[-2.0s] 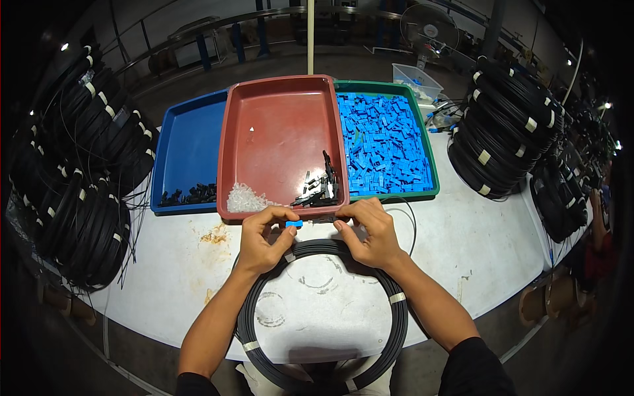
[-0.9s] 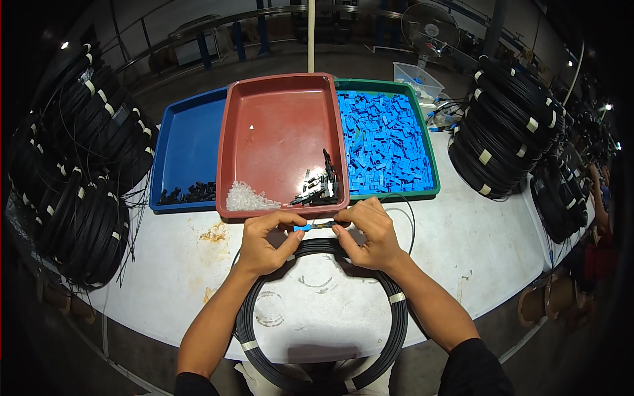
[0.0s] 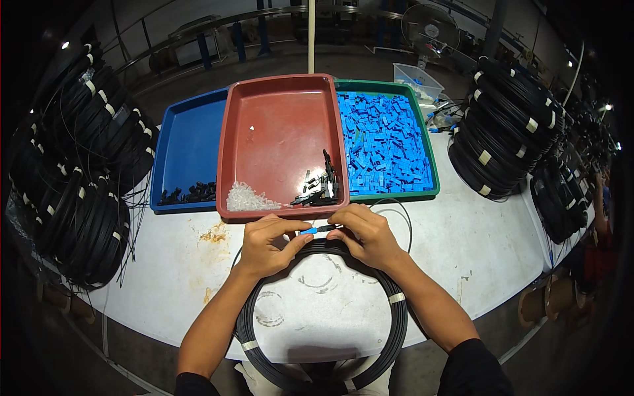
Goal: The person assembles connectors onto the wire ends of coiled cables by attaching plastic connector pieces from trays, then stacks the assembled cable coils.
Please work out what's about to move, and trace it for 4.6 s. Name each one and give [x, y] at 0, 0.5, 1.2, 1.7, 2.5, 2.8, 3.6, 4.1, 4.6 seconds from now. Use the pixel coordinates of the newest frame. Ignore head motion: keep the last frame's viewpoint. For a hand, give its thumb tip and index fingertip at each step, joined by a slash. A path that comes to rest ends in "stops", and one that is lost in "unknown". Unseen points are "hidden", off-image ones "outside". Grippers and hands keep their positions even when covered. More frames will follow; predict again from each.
blue plastic connector housing: [308, 231] [307, 236] [305, 247] [307, 248] [310, 240] hidden hidden [310, 235] [312, 236]
left hand: [309, 240]/[307, 225] [310, 240]/[308, 228] [311, 252]/[308, 245] [313, 253]/[309, 247] [315, 244]/[316, 236] [318, 252]/[320, 243] [318, 246]/[317, 235] [312, 241]/[305, 200] [313, 243]/[307, 206]
right hand: [330, 235]/[333, 222] [335, 234]/[336, 227] [328, 243]/[334, 239] [325, 247]/[331, 242] [331, 241]/[328, 232] [331, 245]/[326, 236] [330, 241]/[329, 233] stops

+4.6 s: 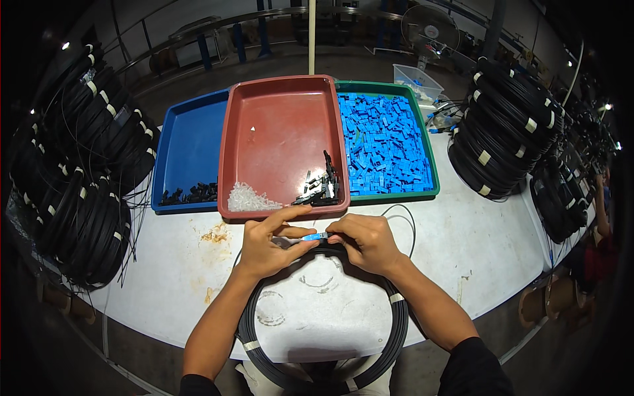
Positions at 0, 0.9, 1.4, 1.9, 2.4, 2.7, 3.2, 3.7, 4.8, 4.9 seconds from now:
coiled black cable with tape bands: [323, 317] [323, 316] [323, 317] [322, 321] [325, 314] [324, 318] [358, 352] [374, 303] [342, 311] [342, 311]
blue plastic connector housing: [313, 237] [305, 239] [278, 238] [253, 235] [253, 235] [253, 235] [189, 239] hidden hidden hidden
left hand: [314, 243]/[308, 207] [308, 243]/[303, 230] [280, 243]/[281, 232] [236, 210]/[238, 207] [227, 212]/[231, 215] [229, 211]/[233, 215] [253, 227]/[260, 221] [309, 272]/[310, 239] [289, 272]/[295, 246] [289, 272]/[296, 246]
right hand: [330, 238]/[332, 230] [323, 241]/[326, 232] [325, 247]/[318, 226] [297, 382]/[306, 344] [250, 362]/[261, 324] [265, 360]/[263, 332] outside/[393, 322] [473, 293]/[447, 277] [395, 213]/[406, 207] [390, 211]/[400, 205]

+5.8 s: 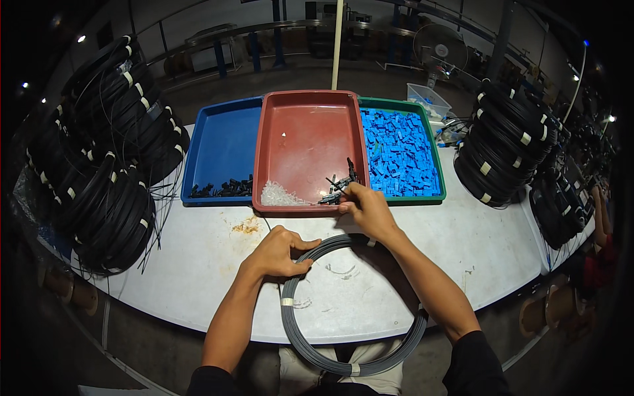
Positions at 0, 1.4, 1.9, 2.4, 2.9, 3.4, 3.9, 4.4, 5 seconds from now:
coiled black cable with tape bands: [354, 304] [332, 292] [333, 292] [333, 294] [334, 293] [342, 298] [341, 297] [342, 299] [347, 299]
small black connector boot: hidden hidden hidden [233, 179] [228, 179] [239, 176] [301, 204] [324, 220] [337, 220]
left hand: [307, 266]/[318, 243] [221, 185]/[226, 178] [228, 184]/[228, 179] [236, 184]/[237, 178] [232, 183]/[235, 174] [241, 183]/[249, 169] [308, 207]/[306, 193] [325, 224]/[323, 215] [336, 223]/[334, 216]
right hand: [341, 204]/[345, 199] [293, 224]/[295, 226] [293, 224]/[294, 224] [292, 227]/[293, 226] [293, 227]/[294, 226] [295, 223]/[293, 219] [345, 207]/[346, 205] [353, 223]/[355, 222] [360, 222]/[362, 221]

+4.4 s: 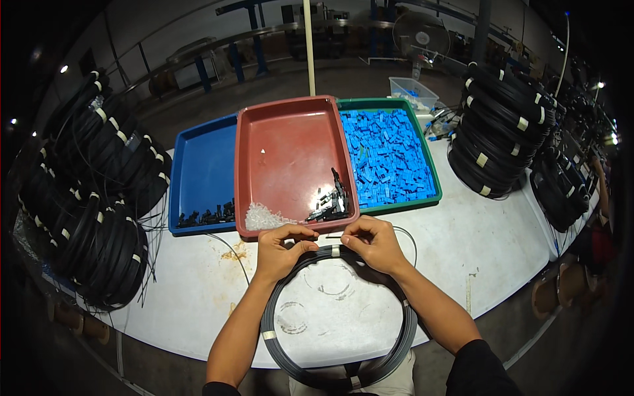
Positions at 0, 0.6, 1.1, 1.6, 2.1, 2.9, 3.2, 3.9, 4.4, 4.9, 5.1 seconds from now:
small black connector boot: [313, 239] [327, 237] [326, 233] [330, 235] [339, 240] [340, 247] [341, 246] [339, 250] hidden hidden hidden
left hand: [315, 243]/[311, 234] [326, 241]/[323, 233] [327, 238]/[326, 228] [330, 241]/[330, 231] [335, 244]/[335, 235] [334, 246]/[334, 241] [335, 248]/[336, 243] [332, 253]/[332, 249] [312, 199]/[308, 192] [315, 202]/[313, 192] [316, 201]/[316, 192]
right hand: [344, 239]/[347, 237] [352, 237]/[354, 235] [356, 234]/[360, 233] [356, 237]/[359, 235] [352, 240]/[354, 238] [346, 253]/[345, 242] stops

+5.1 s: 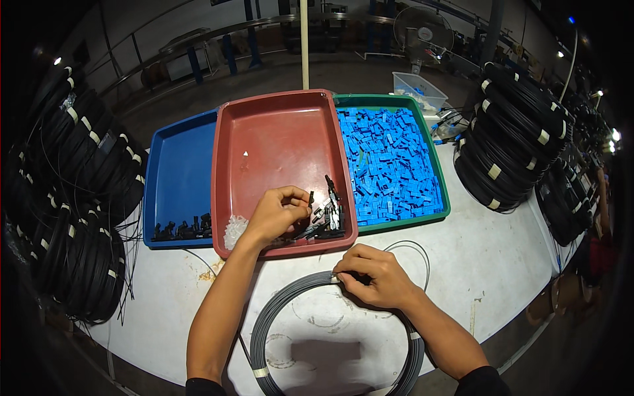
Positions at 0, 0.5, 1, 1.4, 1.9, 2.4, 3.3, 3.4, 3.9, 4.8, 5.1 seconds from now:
black connector body: [310, 199] [312, 237] [324, 265] [322, 270] [319, 266] [312, 270] [314, 271] [315, 271] [316, 275] stops
left hand: [305, 214]/[304, 202] [309, 242]/[303, 231] [318, 271]/[320, 257] [321, 275]/[327, 258] [318, 273]/[321, 251] [317, 275]/[314, 243] [320, 278]/[317, 260] [320, 278]/[318, 262] [322, 280]/[321, 267] stops

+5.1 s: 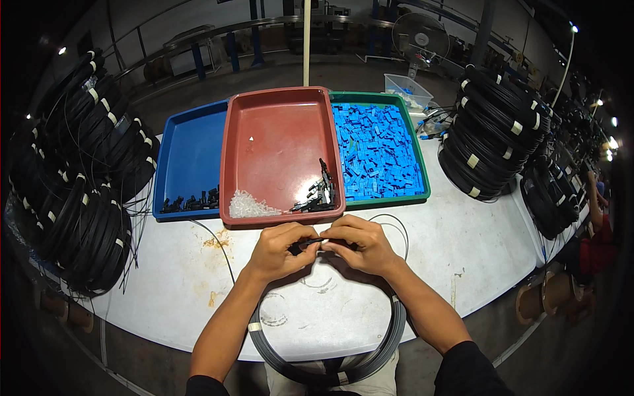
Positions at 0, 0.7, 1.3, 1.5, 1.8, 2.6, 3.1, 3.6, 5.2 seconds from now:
left hand: [317, 246]/[316, 235] [316, 243]/[313, 233] [320, 247]/[318, 237] [316, 244]/[316, 233] [319, 247]/[322, 240] [318, 244]/[321, 237] [321, 253]/[325, 244] [324, 248]/[327, 238] [324, 248]/[324, 244]
right hand: [329, 247]/[325, 233] [336, 243]/[336, 237] [336, 246]/[330, 237] [339, 245]/[331, 236] [334, 247]/[330, 239] [333, 247]/[334, 241] stops

